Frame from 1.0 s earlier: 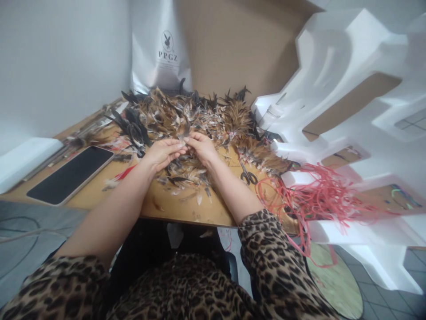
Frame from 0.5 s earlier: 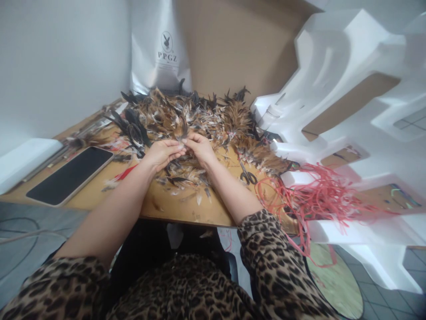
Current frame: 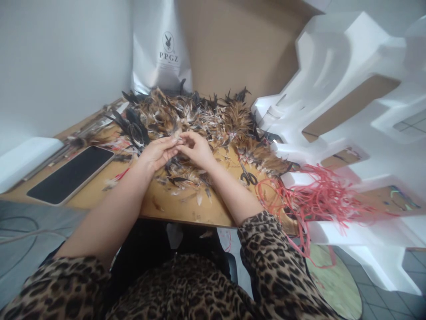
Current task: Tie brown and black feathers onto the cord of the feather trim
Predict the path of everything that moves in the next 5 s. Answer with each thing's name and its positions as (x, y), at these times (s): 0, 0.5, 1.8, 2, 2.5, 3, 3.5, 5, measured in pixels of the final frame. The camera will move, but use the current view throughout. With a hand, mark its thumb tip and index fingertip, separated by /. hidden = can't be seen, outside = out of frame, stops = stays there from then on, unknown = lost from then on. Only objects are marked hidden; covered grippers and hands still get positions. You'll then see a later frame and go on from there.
right hand: (177, 147)/(178, 137) (180, 146)/(178, 135) (190, 140)/(193, 143) (189, 138)/(193, 141) (189, 136)/(194, 138) (182, 138)/(186, 141) (182, 140)/(187, 141) (186, 138)/(189, 140)

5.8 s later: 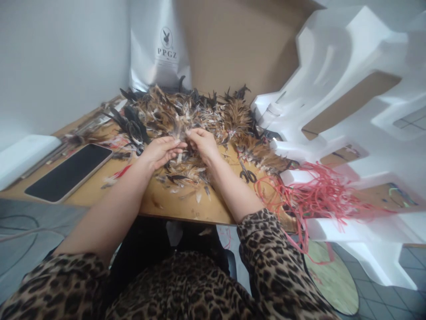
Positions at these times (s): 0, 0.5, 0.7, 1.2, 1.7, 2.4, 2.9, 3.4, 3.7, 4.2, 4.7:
small bunch of brown feathers: (179, 132) (180, 131) (179, 130) (176, 130) (174, 128) (180, 132) (178, 131) (176, 129) (173, 127) (179, 131) (170, 125)
left hand: (181, 143)/(181, 143) (179, 143)/(180, 142) (180, 142)/(180, 142) (179, 141)/(179, 143) (176, 139)/(175, 139) (182, 144)/(182, 145) (183, 146)/(182, 147) (178, 141)/(177, 142) (176, 138)/(175, 138) (180, 143)/(181, 142) (175, 137)/(174, 136)
right hand: (185, 129)/(189, 135) (181, 133)/(185, 138) (181, 133)/(186, 139) (183, 139)/(182, 140) (181, 150)/(180, 151) (179, 137)/(183, 140) (179, 137)/(183, 140) (184, 154)/(184, 153) (186, 149)/(186, 151) (189, 130)/(192, 134) (193, 147)/(193, 149)

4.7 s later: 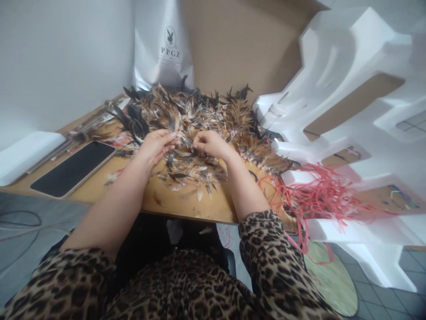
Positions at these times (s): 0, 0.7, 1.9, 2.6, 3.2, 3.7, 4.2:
small bunch of brown feathers: (172, 124) (180, 129) (181, 129) (165, 122) (178, 129) stops
left hand: (177, 135)/(177, 135) (183, 141)/(182, 142) (184, 141)/(183, 142) (169, 130)/(170, 132) (180, 139)/(180, 138) stops
right hand: (195, 146)/(195, 148) (198, 140)/(196, 141) (184, 136)/(185, 139) (177, 151)/(175, 152) (185, 134)/(190, 142) (181, 136)/(188, 141) unknown

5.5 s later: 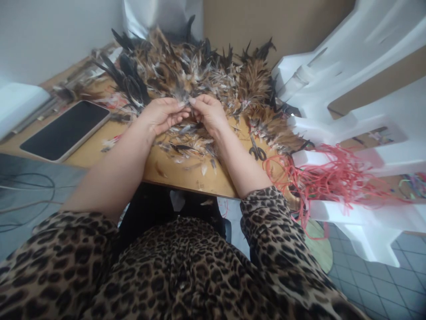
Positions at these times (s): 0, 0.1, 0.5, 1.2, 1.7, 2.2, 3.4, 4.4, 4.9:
small bunch of brown feathers: (183, 93) (183, 93) (185, 96) (170, 86) (178, 92) (184, 93) (180, 93) (176, 89) (185, 93)
left hand: (185, 105)/(186, 103) (186, 106)/(187, 105) (187, 109)/(186, 105) (178, 95)/(175, 97) (183, 102)/(182, 103) (187, 107)/(185, 107) (184, 102)/(183, 104) (182, 100)/(181, 102) (188, 106)/(186, 109)
right hand: (189, 93)/(195, 103) (189, 93)/(195, 104) (186, 97)/(192, 105) (189, 127)/(186, 129) (193, 91)/(200, 102) (189, 94)/(195, 105) (191, 110)/(191, 111) (190, 94)/(195, 100) (187, 94)/(193, 104)

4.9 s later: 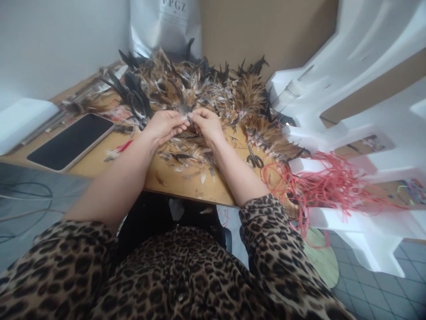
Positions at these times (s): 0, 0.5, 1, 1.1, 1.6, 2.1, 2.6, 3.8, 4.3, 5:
small bunch of brown feathers: (184, 107) (184, 108) (187, 110) (187, 110) (165, 96) (161, 95) (181, 101) (184, 105) (187, 109) (186, 110)
left hand: (188, 118)/(186, 121) (190, 122)/(186, 123) (191, 124)/(190, 125) (191, 124)/(190, 125) (173, 103)/(173, 105) (172, 102)/(172, 103) (180, 112)/(181, 110) (184, 116)/(183, 114) (188, 121)/(189, 120) (190, 121)/(188, 124)
right hand: (186, 108)/(192, 116) (185, 113)/(193, 119) (186, 111)/(194, 121) (185, 112)/(193, 122) (193, 129)/(193, 130) (198, 123)/(196, 126) (204, 102)/(206, 108) (192, 110)/(192, 110) (191, 113)/(193, 117) (191, 113)/(193, 118)

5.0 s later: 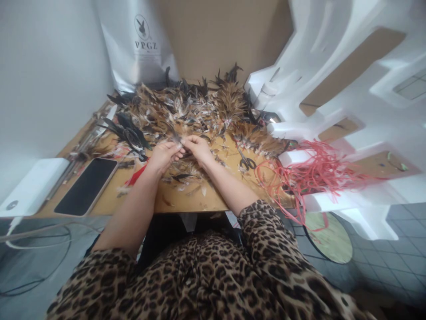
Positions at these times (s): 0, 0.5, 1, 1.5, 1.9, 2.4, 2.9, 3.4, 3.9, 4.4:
small bunch of brown feathers: (176, 137) (162, 133) (165, 133) (175, 136) (176, 136) (178, 137) (178, 139) (177, 140) (162, 135) (161, 134)
left hand: (182, 145)/(181, 148) (166, 136)/(166, 138) (170, 139)/(170, 141) (176, 141)/(176, 143) (180, 144)/(180, 146) (181, 146)/(182, 148) (184, 150)/(184, 152) (184, 149)/(184, 151) (167, 140)/(167, 141) (166, 139)/(166, 141)
right hand: (181, 139)/(184, 142) (185, 146)/(185, 146) (188, 142)/(187, 144) (185, 137)/(186, 139) (180, 140)/(181, 142) (179, 143)/(182, 142) (181, 146)/(184, 145) (178, 143)/(187, 147) (191, 130)/(191, 129) (186, 148)/(187, 141)

